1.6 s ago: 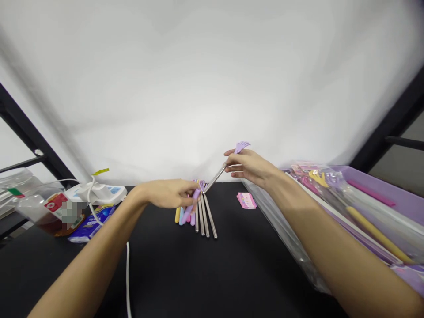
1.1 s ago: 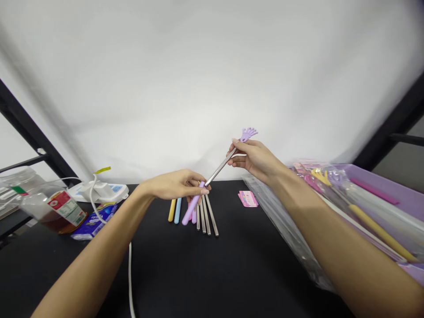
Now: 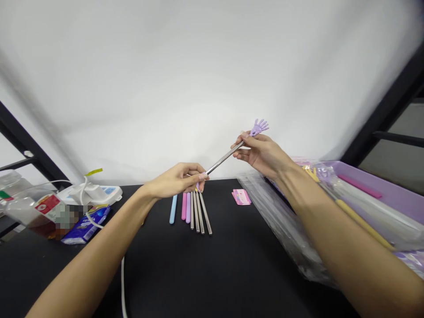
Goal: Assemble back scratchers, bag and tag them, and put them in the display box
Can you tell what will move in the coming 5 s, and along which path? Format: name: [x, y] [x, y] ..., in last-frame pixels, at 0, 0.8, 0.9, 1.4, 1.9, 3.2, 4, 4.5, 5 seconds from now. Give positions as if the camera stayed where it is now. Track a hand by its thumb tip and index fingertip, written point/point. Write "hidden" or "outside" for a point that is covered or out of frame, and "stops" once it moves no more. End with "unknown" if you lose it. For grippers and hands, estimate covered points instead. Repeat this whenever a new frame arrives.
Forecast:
metal back scratcher with purple claw: [232, 152] [225, 165] [223, 168] [224, 173] [224, 170] [221, 174] [228, 172] [223, 174] [223, 175]
purple handle grip: [200, 181] [182, 176] [180, 174] [194, 171] [196, 174] [198, 175] [201, 173] [195, 175] [197, 175]
left hand: [211, 177]/[207, 184] [199, 178]/[195, 180] [196, 176]/[193, 176] [198, 175]/[195, 172] [208, 175]/[199, 185] [207, 177]/[201, 180] [202, 173]/[205, 170] [204, 178]/[207, 175] [204, 178]/[203, 177]
right hand: [240, 134]/[240, 143] [265, 138]/[238, 146] [249, 142]/[239, 156] [240, 177]/[250, 188] [232, 172]/[242, 180] [223, 172]/[235, 177] [236, 182]/[251, 184] [231, 177]/[240, 185] [228, 179]/[237, 187]

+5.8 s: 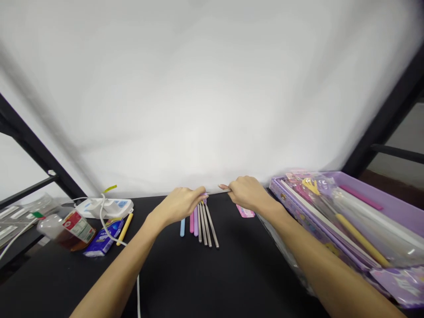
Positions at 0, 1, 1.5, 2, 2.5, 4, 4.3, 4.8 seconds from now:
purple handle grip: [203, 195] [210, 194] [209, 196] [203, 199] [197, 194] hidden hidden [155, 194]
left hand: [206, 195]/[202, 198] [212, 197]/[211, 193] [211, 199]/[209, 196] [212, 200]/[205, 209] [204, 198]/[204, 196] [213, 196]/[207, 198] [223, 195]/[220, 192] [206, 195]/[198, 191]
right hand: [226, 185]/[233, 191] [228, 196]/[240, 200] [222, 198]/[234, 201] [225, 194]/[233, 197] [227, 197]/[231, 204] [221, 189]/[228, 198] [226, 188]/[233, 195] [237, 179]/[250, 190]

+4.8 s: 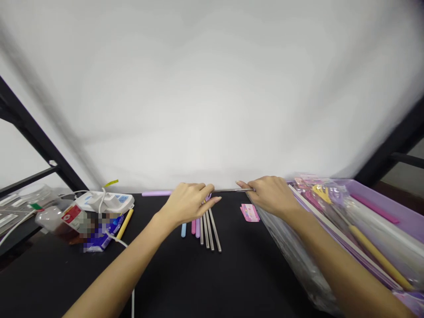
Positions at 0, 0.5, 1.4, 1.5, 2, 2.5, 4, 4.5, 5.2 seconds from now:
metal back scratcher with purple claw: [225, 190] [209, 181] [209, 182] [208, 183] [199, 180] [219, 190] [192, 177] [195, 180] [167, 184]
purple handle grip: [157, 193] [118, 174] [79, 183] [83, 185] [110, 179] [160, 192] [94, 172] [101, 175] [86, 183]
left hand: [210, 197]/[202, 192] [199, 174]/[189, 182] [199, 176]/[190, 187] [200, 178]/[191, 188] [187, 171]/[180, 186] [202, 179]/[194, 193] [170, 164]/[166, 177] [189, 171]/[181, 182] [206, 182]/[197, 191]
right hand: [243, 182]/[255, 194] [250, 180]/[260, 191] [242, 178]/[255, 191] [242, 178]/[256, 191] [249, 178]/[260, 190] [236, 184]/[245, 195] [251, 174]/[262, 188] [241, 176]/[255, 191] [238, 179]/[255, 194]

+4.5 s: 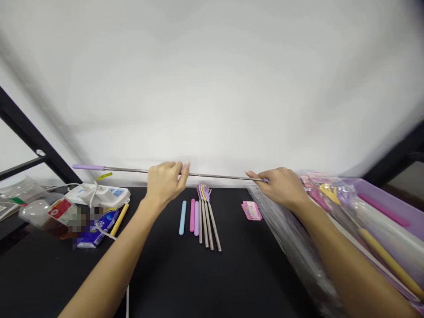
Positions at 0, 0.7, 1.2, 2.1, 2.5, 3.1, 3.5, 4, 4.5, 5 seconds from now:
metal back scratcher with purple claw: [195, 175] [165, 179] [194, 176] [188, 173] [209, 179] [215, 180] [224, 181] [227, 186] [217, 181] [203, 174]
purple handle grip: [89, 167] [71, 176] [86, 172] [64, 165] [99, 176] [135, 176] [190, 178] [214, 185] [171, 177] [121, 166]
left hand: [189, 166]/[180, 177] [207, 178]/[197, 187] [182, 169]/[176, 179] [173, 159]/[166, 174] [199, 174]/[193, 183] [178, 168]/[172, 182] [182, 164]/[176, 180] [209, 178]/[197, 189] [191, 173]/[182, 186] [177, 161]/[170, 174]
right hand: [245, 172]/[259, 189] [242, 175]/[259, 192] [251, 174]/[268, 191] [258, 170]/[275, 189] [243, 174]/[259, 191] [248, 174]/[261, 192] [245, 174]/[256, 189] [231, 182]/[238, 192] [235, 180]/[246, 191] [251, 172]/[264, 186]

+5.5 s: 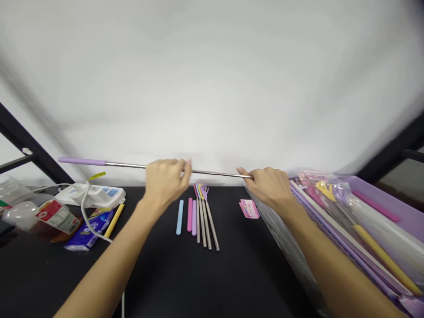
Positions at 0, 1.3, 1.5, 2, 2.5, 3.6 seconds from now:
metal back scratcher with purple claw: [197, 171] [211, 175] [214, 179] [223, 186] [227, 189] [232, 189]
purple handle grip: [82, 161] [122, 169] [143, 179] [166, 193] [177, 192] [212, 192]
left hand: [190, 163]/[180, 175] [202, 170]/[192, 180] [195, 169]/[185, 182] [208, 178]/[200, 192] [218, 184]/[212, 195] [218, 193]/[218, 190]
right hand: [239, 169]/[250, 182] [241, 176]/[249, 185] [241, 176]/[248, 183] [235, 181]/[241, 187] [232, 192]/[237, 192] [282, 212]/[278, 207]

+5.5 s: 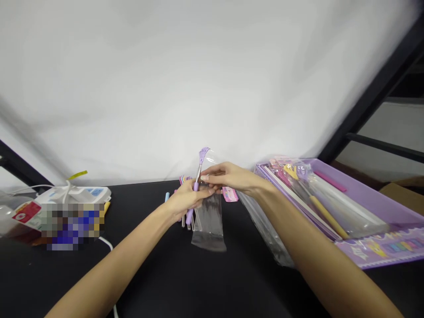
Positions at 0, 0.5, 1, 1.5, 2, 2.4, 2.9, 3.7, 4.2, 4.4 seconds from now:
metal back scratcher with purple claw: [199, 167] [207, 162] [210, 148] [212, 161] [211, 159] [209, 161] [210, 173] [217, 177] [220, 176] [220, 180]
purple handle grip: [193, 200] [198, 185] [232, 169] [228, 173] [225, 172] [223, 173] [231, 177] [239, 174] stops
clear plastic sleeve bag: [209, 208] [209, 211] [202, 193] [190, 174] [190, 172] [189, 174] [173, 172] [176, 179] stops
left hand: [218, 190]/[218, 189] [216, 195]/[218, 185] [200, 172]/[201, 167] [199, 172]/[192, 163] [206, 179]/[200, 176] [200, 173]/[196, 173] [196, 176]/[188, 174] [195, 173]/[196, 178] [194, 170]/[199, 180] [192, 169]/[197, 181]
right hand: [202, 179]/[200, 182] [202, 173]/[204, 176] [217, 152]/[217, 156] [211, 182]/[209, 174] [206, 176]/[213, 177] [206, 177]/[210, 178] [226, 182]/[219, 176] [232, 181]/[223, 180] [235, 180]/[225, 178] [232, 183]/[225, 184]

